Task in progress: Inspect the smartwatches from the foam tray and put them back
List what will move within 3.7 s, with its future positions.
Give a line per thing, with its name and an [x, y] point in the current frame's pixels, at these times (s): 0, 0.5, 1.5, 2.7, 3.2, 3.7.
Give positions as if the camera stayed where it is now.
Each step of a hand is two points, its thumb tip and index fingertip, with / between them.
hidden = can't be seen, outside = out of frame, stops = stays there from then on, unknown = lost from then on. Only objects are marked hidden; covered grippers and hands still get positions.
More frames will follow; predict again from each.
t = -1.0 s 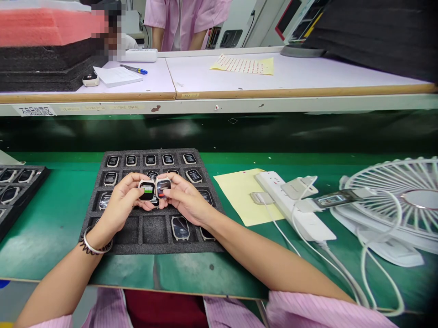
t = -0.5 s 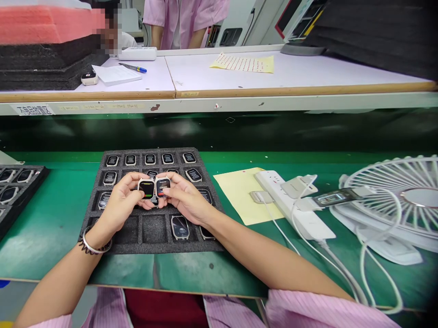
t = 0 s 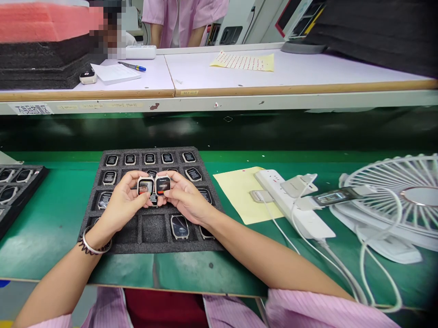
silver smartwatch body: [163, 185] [163, 185] [162, 185] outside hidden [250, 190]
right hand: [164, 195]/[158, 177] [163, 196]/[158, 177] [161, 193]/[157, 178] outside/[190, 322] unknown

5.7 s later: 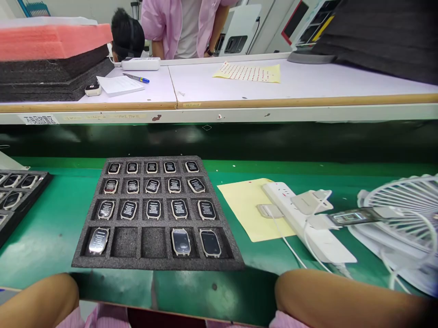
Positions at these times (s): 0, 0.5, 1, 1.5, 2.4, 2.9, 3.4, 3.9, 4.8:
silver smartwatch body: hidden hidden [118, 164] [152, 163] [158, 186] [161, 237] [165, 229] [161, 222] [108, 30]
silver smartwatch body: hidden hidden [252, 166] [182, 162] [184, 186] [186, 237] [186, 232] [185, 228] hidden

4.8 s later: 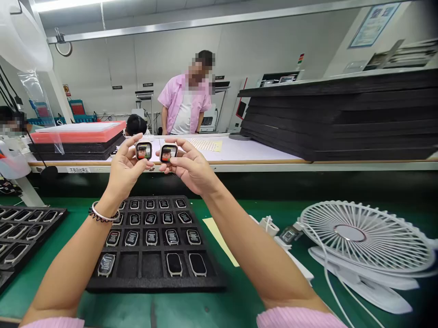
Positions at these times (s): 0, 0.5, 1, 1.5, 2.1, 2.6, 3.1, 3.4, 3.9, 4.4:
silver smartwatch body: [144, 151] [144, 139] [146, 140] [147, 142] [146, 141] [149, 166] [147, 222] [148, 228] [150, 232] [150, 245]
silver smartwatch body: [168, 154] [171, 140] [169, 139] [169, 141] [167, 139] [168, 165] [162, 220] [162, 226] [164, 230] [164, 240]
left hand: [153, 160]/[144, 136] [156, 149]/[145, 123] [158, 149]/[146, 123] [159, 153]/[148, 125] [157, 150]/[146, 126] [158, 175]/[149, 153] [154, 227]/[149, 211] [154, 231]/[150, 218] [154, 232]/[151, 223] [151, 244]/[150, 234]
right hand: [169, 160]/[166, 142] [172, 152]/[168, 128] [171, 151]/[164, 126] [170, 151]/[164, 128] [168, 152]/[163, 129] [168, 175]/[163, 154] [162, 225]/[158, 211] [161, 231]/[158, 218] [162, 232]/[159, 222] [166, 249]/[159, 232]

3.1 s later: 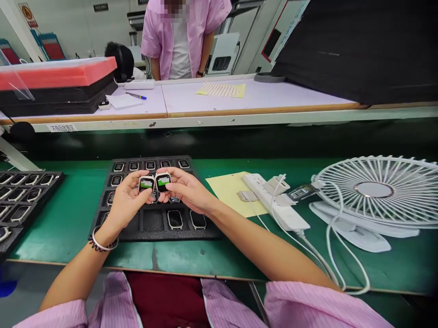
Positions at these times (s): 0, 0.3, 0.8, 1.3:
silver smartwatch body: [146, 185] [147, 191] [150, 194] [150, 205]
silver smartwatch body: [163, 182] [163, 188] [165, 191] [165, 200]
left hand: [154, 189]/[148, 173] [154, 194]/[149, 180] [154, 194]/[150, 185] [151, 205]/[150, 195]
right hand: [163, 188]/[158, 172] [162, 193]/[158, 179] [163, 194]/[159, 183] [167, 209]/[160, 194]

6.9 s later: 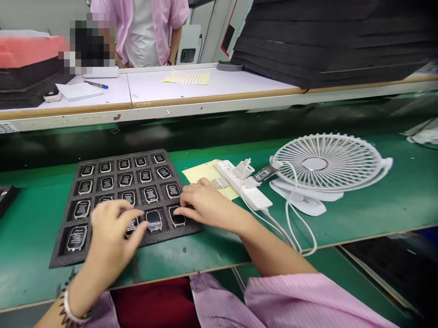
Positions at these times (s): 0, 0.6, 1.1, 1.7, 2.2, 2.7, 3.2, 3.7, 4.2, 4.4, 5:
silver smartwatch body: [154, 220] [163, 222] [110, 185] [114, 188] [115, 193] stops
silver smartwatch body: [177, 216] [178, 213] [150, 188] [129, 187] stops
right hand: [173, 210]/[183, 208] [176, 216]/[180, 213] [153, 192]/[145, 179] [132, 190]/[124, 178] [132, 188]/[126, 178] stops

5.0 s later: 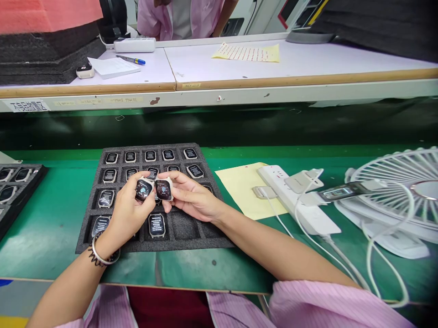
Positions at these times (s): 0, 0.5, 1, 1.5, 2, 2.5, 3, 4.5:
silver smartwatch body: [143, 190] [143, 183] [147, 184] [149, 186] [149, 187] [153, 191] stops
silver smartwatch body: [163, 190] [167, 180] [167, 182] [168, 183] stops
left hand: [152, 190]/[149, 175] [147, 179]/[143, 167] [153, 185]/[146, 171] [154, 190]/[147, 177] [154, 190]/[147, 178] [151, 184]/[151, 180] [153, 191]/[152, 181] [156, 191]/[151, 179]
right hand: [171, 190]/[159, 177] [172, 180]/[163, 169] [168, 187]/[163, 172] [166, 186]/[161, 174] [165, 192]/[161, 174] [168, 181]/[163, 176] [166, 189]/[164, 177] [167, 192]/[162, 176]

